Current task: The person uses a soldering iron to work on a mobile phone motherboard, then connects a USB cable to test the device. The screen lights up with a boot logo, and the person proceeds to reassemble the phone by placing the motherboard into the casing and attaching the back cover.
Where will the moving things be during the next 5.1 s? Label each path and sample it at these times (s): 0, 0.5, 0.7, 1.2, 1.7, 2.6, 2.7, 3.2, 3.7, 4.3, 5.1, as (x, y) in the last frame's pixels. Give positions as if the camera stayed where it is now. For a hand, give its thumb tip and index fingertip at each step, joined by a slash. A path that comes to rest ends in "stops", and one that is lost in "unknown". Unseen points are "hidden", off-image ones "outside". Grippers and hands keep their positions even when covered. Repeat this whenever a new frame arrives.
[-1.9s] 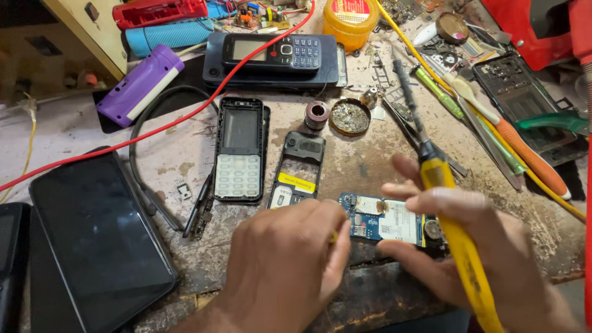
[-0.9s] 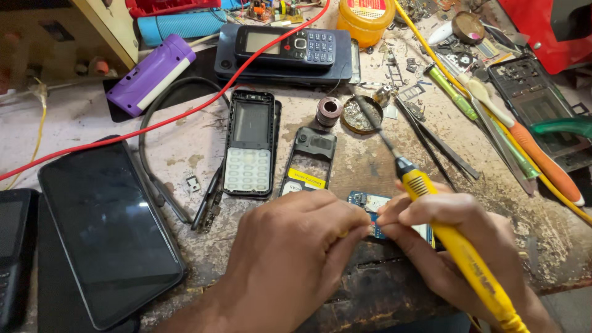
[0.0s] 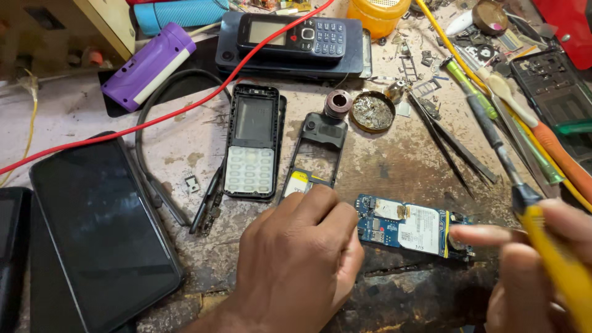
yellow soldering iron: (538, 225) (547, 245) (566, 266) (547, 280) (531, 269) (507, 246) (506, 246) (490, 239) (471, 229) (521, 233) (479, 226)
blue phone motherboard with screen: (412, 228) (409, 228) (408, 229) (406, 230) (403, 231) (400, 231) (399, 231) (398, 230) (394, 230) stops
left hand: (355, 237)/(345, 228) (352, 246)/(346, 237) (351, 250)/(345, 241) (352, 252)/(342, 248) (351, 250)/(337, 248) (354, 247)/(339, 243) (354, 248)/(339, 243) (353, 248)/(338, 243) stops
right hand: (532, 244)/(549, 209) (552, 271)/(570, 227) (570, 284)/(580, 244) (563, 275)/(553, 246) (563, 266)/(541, 247) (535, 246)/(516, 241) (534, 245)/(513, 242) (509, 238)/(505, 237) (483, 225)/(491, 227) (527, 227)/(516, 232) (498, 216)/(498, 222)

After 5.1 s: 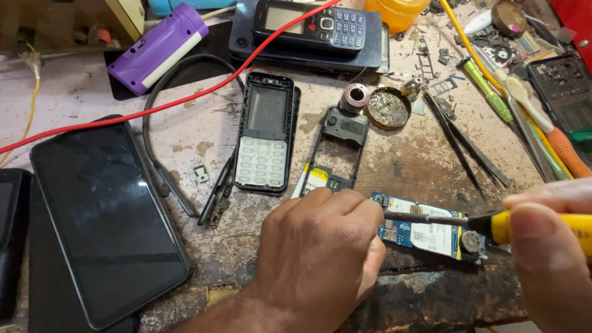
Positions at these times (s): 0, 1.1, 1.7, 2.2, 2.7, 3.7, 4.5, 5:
yellow soldering iron: (507, 227) (540, 227) (510, 224) (520, 225) (517, 225) (509, 225) (528, 223) (526, 226)
right hand: (531, 217)/(526, 223) (556, 218)/(542, 222) (538, 205)/(528, 219) (564, 214)/(538, 224) (549, 211)/(533, 222) (534, 201)/(529, 218) (567, 208)/(538, 220) (567, 214)/(540, 222)

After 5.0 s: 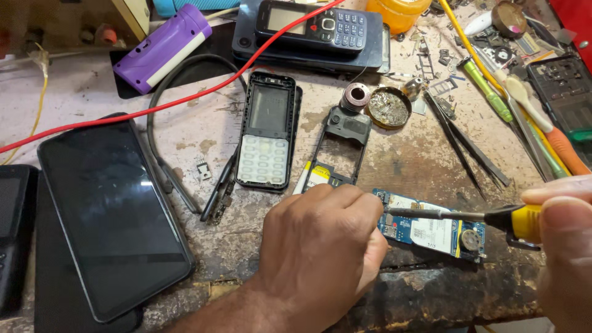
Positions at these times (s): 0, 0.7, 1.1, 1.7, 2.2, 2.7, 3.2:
yellow soldering iron: (527, 222) (513, 220) (498, 209) (536, 204) (530, 217) (516, 219) (507, 219)
right hand: (568, 209)/(541, 218) (542, 203)/(528, 214) (514, 195)/(516, 199) (537, 195)/(533, 198) (565, 198)/(540, 206) (541, 205)/(537, 216) (531, 205)/(533, 213)

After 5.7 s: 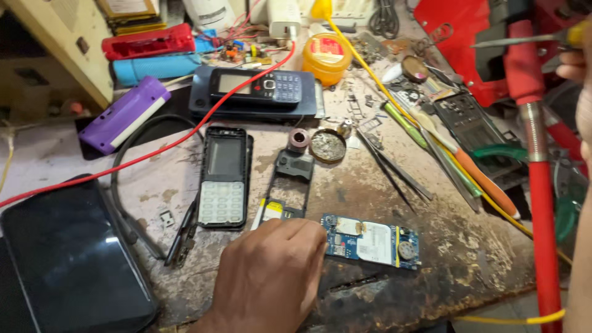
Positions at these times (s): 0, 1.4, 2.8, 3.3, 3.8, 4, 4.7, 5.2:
yellow soldering iron: (569, 37) (471, 39) stops
blue phone motherboard with screen: (370, 241) (373, 234) (357, 237) (356, 237) (356, 237) (356, 237) (372, 245) (392, 250)
small yellow plug: hidden hidden hidden hidden hidden hidden (316, 233) (384, 168)
left hand: (319, 251)/(312, 249) (321, 242)/(313, 241) (305, 255)/(307, 252) (305, 252)/(311, 248) (306, 250)/(311, 247) (306, 249)/(310, 246) (317, 215)/(314, 214) (395, 152)/(389, 152)
right hand: (582, 43)/(568, 51) (471, 190)/(473, 172) (343, 247)/(337, 230) (341, 245)/(334, 232) (340, 247)/(332, 233) (341, 245)/(334, 231) (416, 209)/(422, 192) (387, 270)/(402, 218)

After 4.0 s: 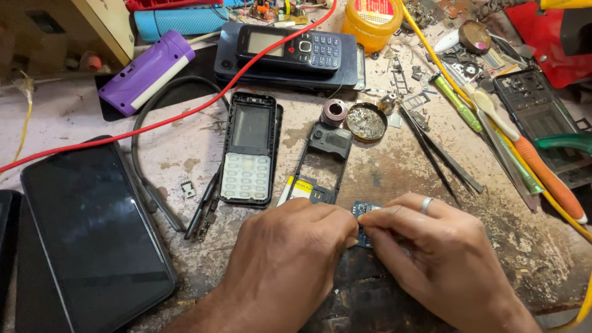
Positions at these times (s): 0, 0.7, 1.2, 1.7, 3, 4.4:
blue phone motherboard with screen: (401, 231) (421, 243) (445, 252) (449, 251) (396, 246) (172, 53)
red USB cable: (201, 107) (201, 107) (201, 107) (201, 107) (201, 107) (129, 96)
small yellow plug: hidden (350, 219) (434, 153) (423, 158) stops
left hand: (339, 237)/(344, 234) (358, 202)/(354, 200) (456, 135)/(447, 135) (401, 174)/(396, 155) (379, 260)/(364, 236) (167, 65)/(203, 52)
right hand: (377, 235)/(370, 220) (469, 203)/(479, 184) (426, 268)/(454, 213) (429, 262)/(471, 217) (418, 266)/(427, 245) (233, 68)/(238, 65)

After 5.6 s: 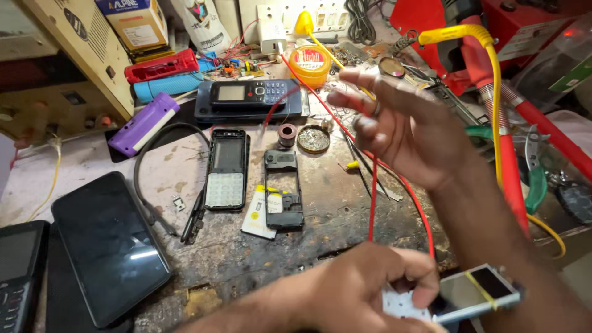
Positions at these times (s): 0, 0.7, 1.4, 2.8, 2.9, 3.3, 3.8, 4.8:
blue phone motherboard with screen: (449, 298) (351, 128) (358, 156) (317, 139) (317, 138) (319, 134) (329, 140) (334, 133)
red USB cable: (375, 171) (326, 222) (328, 255) (364, 249) stops
left hand: outside/(399, 310) (360, 149)/(371, 131) (365, 176)/(370, 161) (321, 136)/(322, 127) (323, 136)/(320, 125) (334, 146)/(320, 121) (350, 160)/(332, 133) (341, 161)/(333, 139)
right hand: (385, 78)/(343, 77) (399, 204)/(372, 196) (406, 175)/(387, 164) (357, 204)/(355, 182) (357, 203)/(354, 183) (353, 203)/(352, 184) (353, 206)/(352, 187) (355, 201)/(346, 192)

